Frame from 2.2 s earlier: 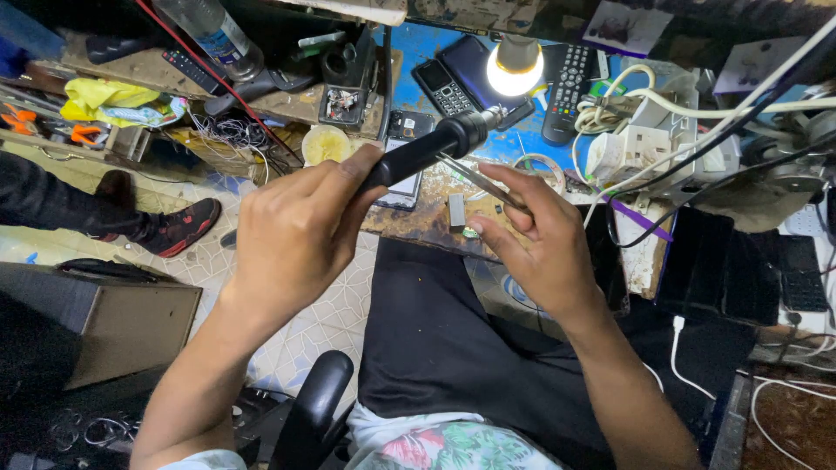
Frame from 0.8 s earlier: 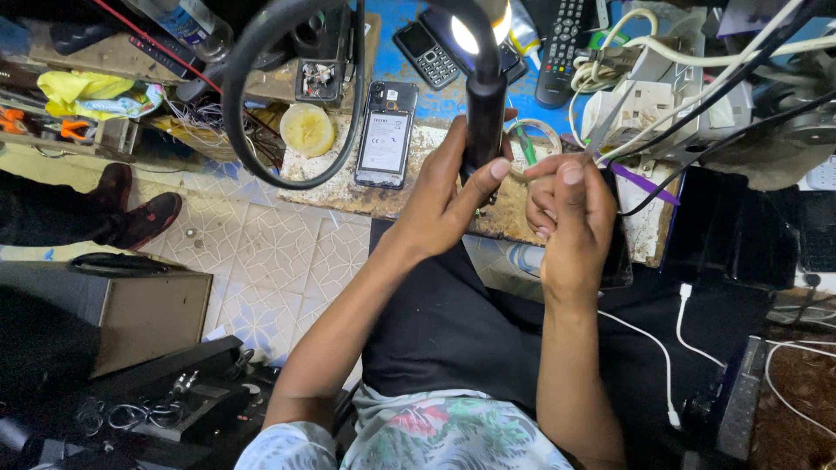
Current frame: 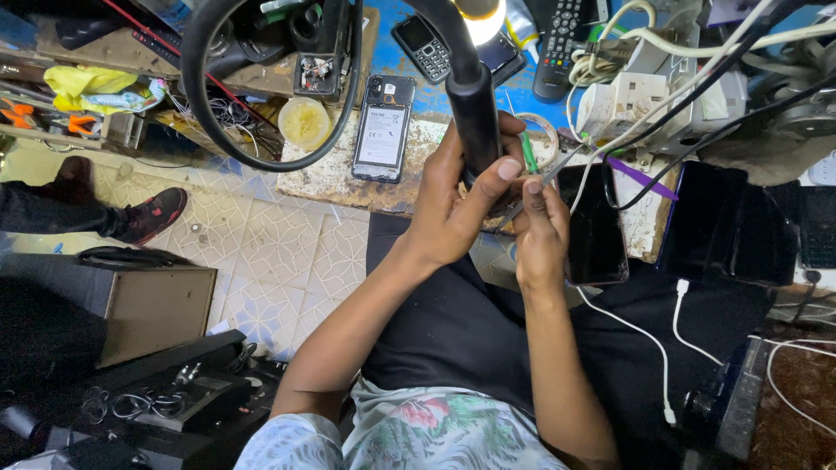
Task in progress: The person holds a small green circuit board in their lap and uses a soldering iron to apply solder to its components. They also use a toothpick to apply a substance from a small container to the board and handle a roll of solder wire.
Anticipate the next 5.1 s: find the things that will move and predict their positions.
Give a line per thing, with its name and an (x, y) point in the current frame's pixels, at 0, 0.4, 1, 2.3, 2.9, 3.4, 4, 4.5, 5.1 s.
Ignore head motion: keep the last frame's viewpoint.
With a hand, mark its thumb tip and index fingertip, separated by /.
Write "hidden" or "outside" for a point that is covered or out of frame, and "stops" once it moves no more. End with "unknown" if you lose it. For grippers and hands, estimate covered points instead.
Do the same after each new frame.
black hot air gun with hose: (477, 128) (470, 123) (477, 140) (536, 228) (508, 230) (500, 238) (537, 243) (507, 256) (526, 257)
metal tweezers: (546, 176) (550, 169) hidden hidden (538, 227) (536, 232) (588, 242) (539, 245) (582, 249)
left hand: (511, 159)/(520, 122) (501, 153)/(507, 119) (510, 173)/(522, 139) (533, 253)/(532, 236) (484, 252)/(504, 275) (485, 254)/(500, 271) (465, 240)/(473, 266) (447, 232)/(449, 271) (479, 316)/(499, 329)
right hand: (537, 181)/(513, 177) (531, 179)/(504, 180) (510, 178)/(491, 182) (556, 250)/(540, 208) (485, 218)/(494, 209) (472, 221)/(485, 213) (515, 237)/(528, 224) (486, 251)/(500, 244) (515, 238)/(532, 220)

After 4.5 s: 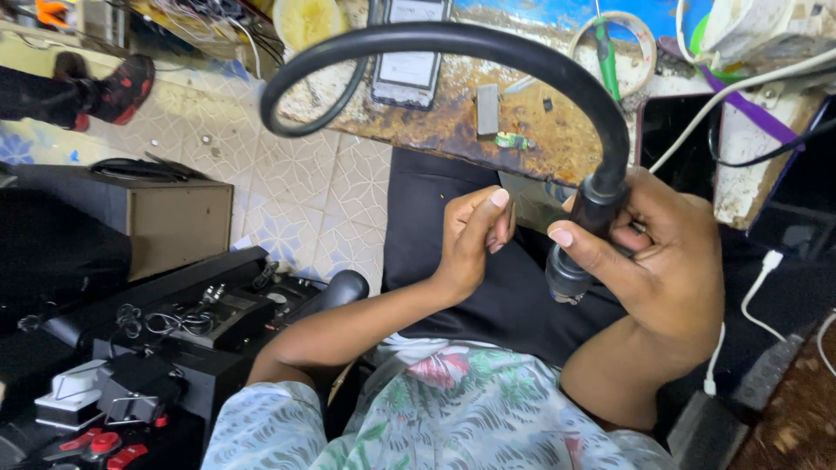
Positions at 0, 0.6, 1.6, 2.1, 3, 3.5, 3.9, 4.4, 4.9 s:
black hot air gun with hose: (585, 235) (612, 240) (674, 212) (650, 211) (538, 119) (519, 50) (562, 58) (560, 42) (564, 40)
metal tweezers: (636, 227) (703, 241) (746, 250) (722, 224) (679, 177) (563, 191) (553, 178) (519, 207) (506, 206)
left hand: (503, 193)/(500, 240) (520, 274)/(540, 288) (519, 272)/(521, 252) (538, 280)/(543, 269) (571, 160)/(575, 107) (554, 103)/(593, 14) (576, 99)/(623, 31) (574, 90)/(621, 24) (582, 88)/(618, 37)
right hand: (558, 227)/(577, 217) (602, 214)/(629, 188) (651, 201)/(696, 163) (628, 197)/(680, 219) (699, 196)/(633, 148) (578, 177)/(546, 165) (548, 187)/(514, 194) (513, 197)/(476, 209) (508, 191)/(474, 225)

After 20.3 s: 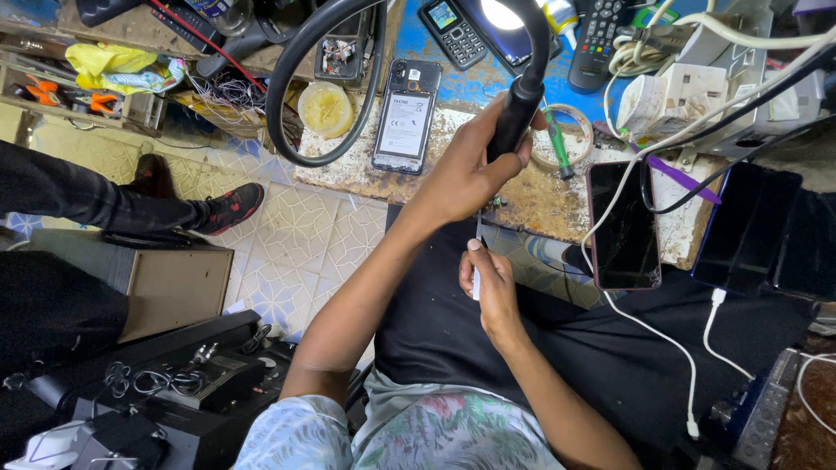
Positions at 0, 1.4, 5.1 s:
black hot air gun with hose: (515, 120) (452, 102) hidden
metal tweezers: (477, 253) (502, 241) (553, 201)
left hand: (520, 154)/(543, 124) (484, 118)/(479, 88) outside
right hand: (473, 240)/(464, 277) (499, 231)/(489, 268) (549, 217)/(532, 212)

